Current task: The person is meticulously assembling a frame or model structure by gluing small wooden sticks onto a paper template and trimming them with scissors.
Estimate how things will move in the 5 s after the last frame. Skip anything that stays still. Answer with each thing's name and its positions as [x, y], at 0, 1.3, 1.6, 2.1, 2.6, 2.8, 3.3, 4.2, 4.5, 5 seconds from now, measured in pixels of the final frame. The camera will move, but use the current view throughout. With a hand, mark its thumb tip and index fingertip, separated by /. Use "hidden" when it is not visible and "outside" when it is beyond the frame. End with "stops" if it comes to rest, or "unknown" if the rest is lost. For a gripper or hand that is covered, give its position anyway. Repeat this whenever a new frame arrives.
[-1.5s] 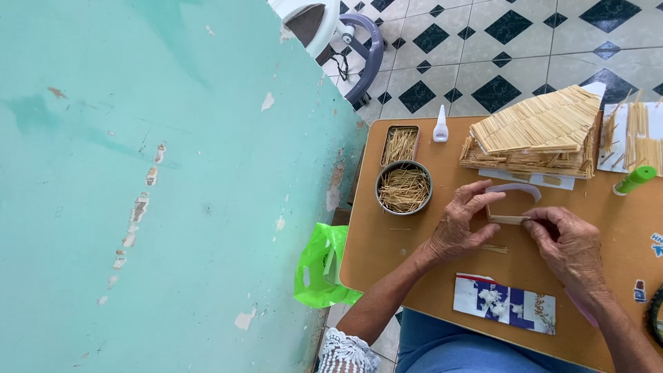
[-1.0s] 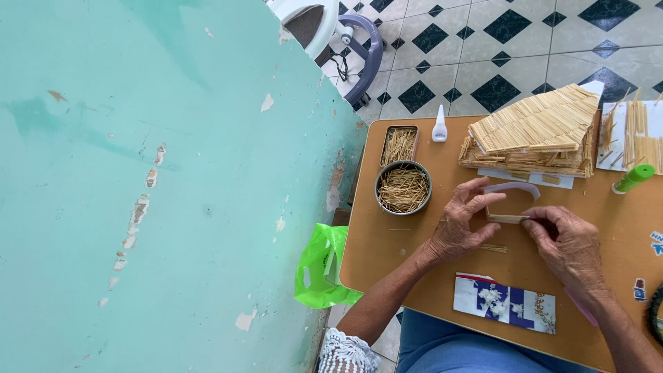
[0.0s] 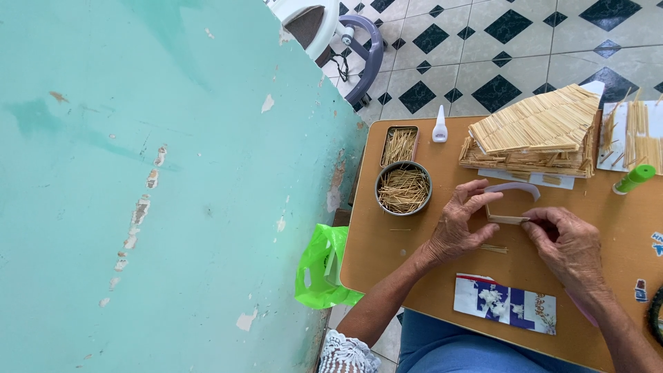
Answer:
white paper strip partly covered with glued sticks: [506, 216] [505, 216] [503, 214] [503, 214] [503, 214] [503, 214] [503, 214] [505, 192] stops
left hand: [494, 225]/[499, 194] [491, 224]/[491, 192] [488, 224]/[490, 196] [477, 225]/[478, 203] [477, 221]/[477, 197] [486, 218]/[491, 196] [481, 204]/[483, 184] [486, 186]/[490, 179] stops
right hand: [524, 225]/[525, 216] [531, 231]/[527, 219] [537, 225]/[535, 216] [537, 223]/[537, 212] [539, 221]/[538, 213] [540, 222]/[537, 213] [560, 215]/[560, 206] [524, 186]/[531, 177] stops

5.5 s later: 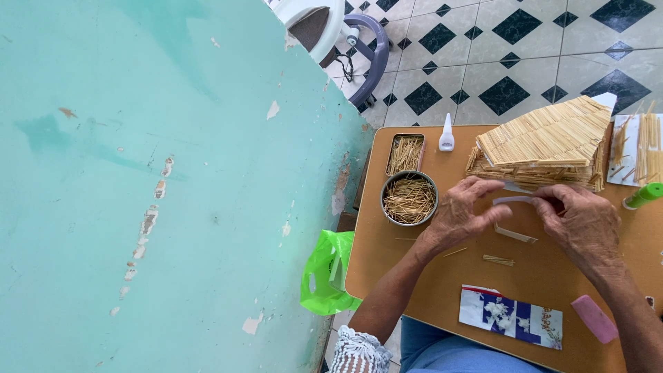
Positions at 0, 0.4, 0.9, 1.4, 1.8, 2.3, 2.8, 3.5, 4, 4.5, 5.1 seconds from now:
white paper strip partly covered with glued sticks: [511, 204] [509, 205] [514, 219] [517, 228] [515, 236] [514, 237] [517, 241] [528, 244] [534, 241] [532, 233] [523, 236]
left hand: [508, 213]/[504, 183] [505, 246]/[495, 185] [492, 219]/[501, 202] [493, 218]/[501, 212] [494, 220]/[503, 202] [496, 221]/[502, 212] [502, 219]/[502, 218] [506, 226]/[505, 226] [506, 231]/[506, 216] [507, 235]/[507, 233] [499, 229]/[498, 233]
right hand: [536, 200]/[540, 193] [533, 201]/[538, 194] [533, 215]/[534, 210] [531, 223]/[529, 218] [526, 239]/[524, 215] [525, 241]/[523, 231] [524, 244]/[522, 234] [527, 234]/[523, 230] [534, 230]/[529, 223] [542, 219]/[538, 213] [551, 225]/[530, 214]

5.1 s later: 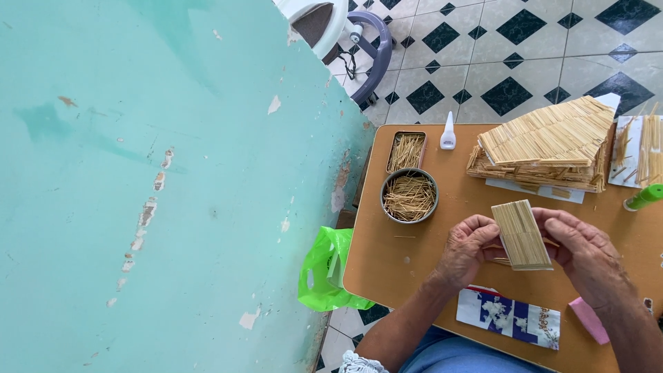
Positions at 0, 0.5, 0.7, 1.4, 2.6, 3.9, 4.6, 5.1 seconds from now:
white paper strip partly covered with glued sticks: [521, 235] [512, 240] [513, 241] [521, 245] [512, 243] [520, 217] [526, 227] [522, 230]
left hand: [497, 228]/[496, 231] [493, 227]/[503, 223] [492, 225]/[510, 220] [498, 227]/[517, 217] [503, 246]/[507, 228] [501, 211]/[524, 204] [505, 234]/[521, 208] [488, 228]/[498, 218]
right hand: [549, 224]/[528, 214] [534, 237]/[522, 220] [537, 234]/[524, 219] [545, 232]/[536, 218] [560, 236]/[551, 220] [569, 206]/[573, 197] [564, 234]/[585, 222] [566, 234]/[589, 223]

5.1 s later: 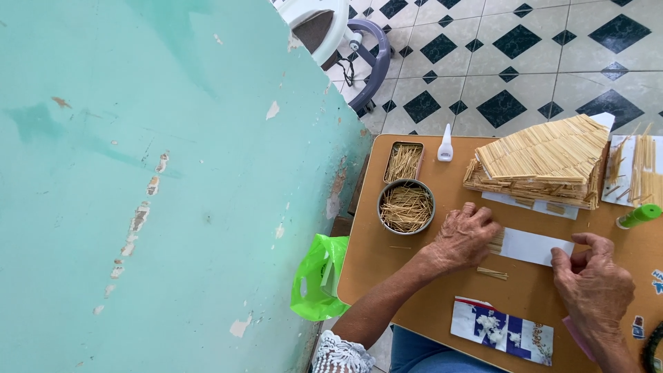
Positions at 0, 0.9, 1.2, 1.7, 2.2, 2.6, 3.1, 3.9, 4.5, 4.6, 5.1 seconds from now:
thin wooden stick: [446, 266] [446, 266] [446, 266] [446, 266] [446, 266] [446, 266] [446, 266] [446, 266] [446, 266] [446, 266] [461, 264]
left hand: [483, 241]/[493, 230] [495, 243]/[500, 234] [496, 251]/[499, 244] [450, 277]/[451, 266] [439, 274]/[438, 266] [449, 272]/[447, 265] [452, 271]/[451, 264] [431, 272]/[432, 260] [411, 272]/[418, 260] [415, 273]/[420, 259] [432, 266]/[437, 262]
right hand: [559, 248]/[581, 239] [540, 253]/[545, 249] [545, 253]/[550, 245] [519, 285]/[521, 268] [488, 275]/[493, 269] [488, 275]/[495, 268] [505, 272]/[509, 267] [498, 275]/[495, 272] [470, 276]/[469, 266] [459, 271]/[453, 260] [452, 270]/[453, 261]

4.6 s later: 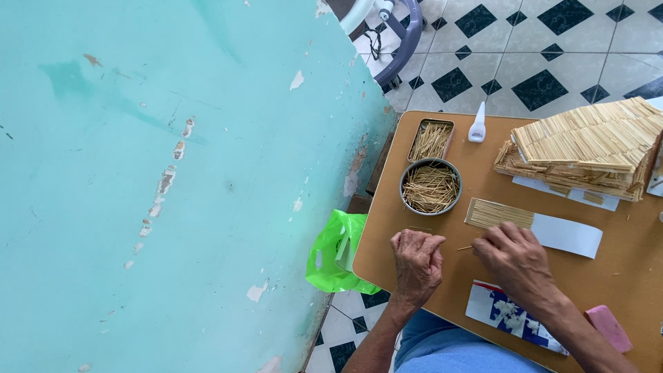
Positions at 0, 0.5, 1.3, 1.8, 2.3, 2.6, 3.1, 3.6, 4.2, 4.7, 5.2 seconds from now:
thin wooden stick: [465, 248] [484, 247] [512, 245] hidden hidden hidden hidden hidden hidden hidden hidden
left hand: [435, 252]/[442, 239] [454, 246]/[460, 242] [498, 253]/[511, 232] [504, 254]/[514, 242] [508, 251]/[515, 244] [506, 249]/[512, 243] [490, 237]/[498, 228] [496, 234]/[502, 231] [474, 247]/[481, 242] [420, 207]/[423, 199] [411, 190]/[413, 179]
right hand: [481, 253]/[476, 242] [472, 252]/[474, 244] [521, 251]/[526, 250] [518, 267]/[520, 241] [519, 259]/[524, 248] [541, 263]/[547, 252] [551, 253]/[563, 236] [561, 247]/[569, 235] [447, 183]/[438, 178] [436, 179]/[432, 181] [433, 184]/[431, 184]

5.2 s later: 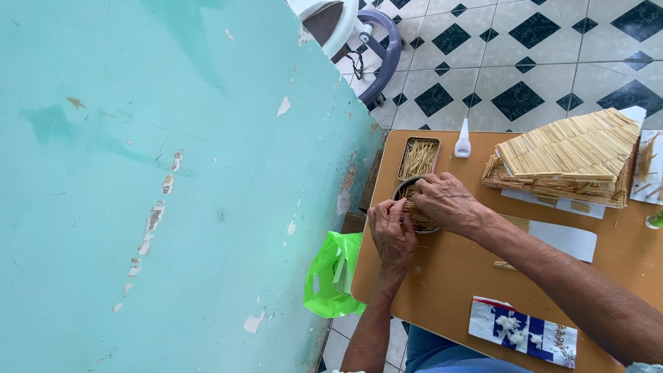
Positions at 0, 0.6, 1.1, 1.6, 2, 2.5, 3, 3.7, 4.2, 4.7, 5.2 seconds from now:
thin wooden stick: hidden hidden hidden hidden hidden hidden hidden [409, 198] [408, 202] [472, 227] hidden
left hand: [405, 211]/[406, 200] [409, 208]/[407, 199] [409, 208]/[408, 200] [407, 205]/[408, 205] [401, 203]/[403, 199] [404, 202]/[404, 198] [404, 202]/[405, 197] [406, 198]/[406, 196] [416, 204]/[415, 201] [480, 230]/[475, 228] [578, 253]/[584, 251]
right hand: [426, 201]/[424, 202] [424, 200]/[423, 195] [427, 204]/[430, 199] [424, 201]/[427, 197] [424, 192]/[425, 196] [426, 196]/[424, 193] [427, 199]/[423, 193] [413, 203]/[414, 198] [406, 198]/[412, 192] [474, 229]/[474, 224] [653, 267]/[659, 260]

